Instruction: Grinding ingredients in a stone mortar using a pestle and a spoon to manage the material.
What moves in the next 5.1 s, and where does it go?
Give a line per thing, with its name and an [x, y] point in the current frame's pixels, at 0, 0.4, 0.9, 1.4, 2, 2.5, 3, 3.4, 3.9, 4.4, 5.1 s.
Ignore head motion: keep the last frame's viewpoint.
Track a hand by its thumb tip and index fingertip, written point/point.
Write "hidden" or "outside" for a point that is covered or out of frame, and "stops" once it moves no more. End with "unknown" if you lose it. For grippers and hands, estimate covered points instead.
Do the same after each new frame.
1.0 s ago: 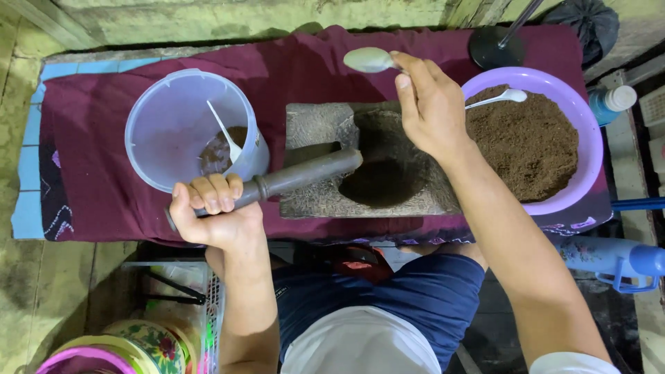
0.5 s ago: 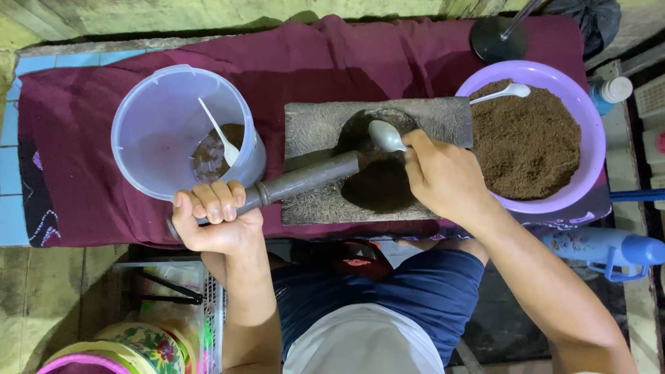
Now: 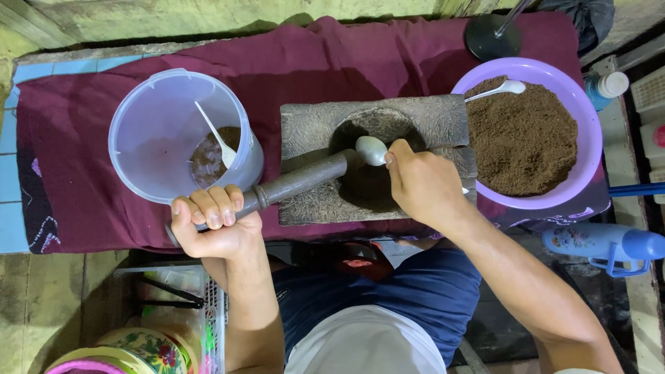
dark stone pestle: [266, 194] [266, 194] [266, 195] [267, 194] [263, 189] [266, 190] [272, 189] [280, 200] stops
metal spoon: [380, 156] [380, 157] [377, 151] [395, 152] [378, 153] [383, 151] [386, 156] [405, 153] [403, 152] [394, 155] [389, 154]
left hand: [180, 205]/[197, 224] [180, 206]/[199, 225] [182, 209]/[200, 226] [181, 208]/[202, 224] [170, 205]/[198, 217] [178, 208]/[202, 224] [162, 230]/[193, 212] [164, 217]/[202, 227] [172, 218]/[205, 231] stops
right hand: [392, 158]/[398, 166] [390, 161]/[396, 168] [387, 153]/[392, 162] [410, 154]/[411, 163] [392, 156]/[394, 163] [393, 154]/[402, 165] [399, 159]/[402, 166] [421, 160]/[419, 162] [417, 159]/[423, 167] [408, 164]/[413, 170] [405, 164]/[410, 174]

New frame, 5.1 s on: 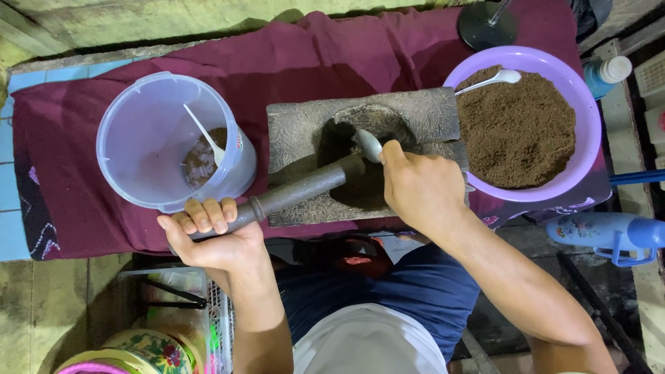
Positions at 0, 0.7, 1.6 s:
metal spoon: [376, 152] [384, 161] [387, 161]

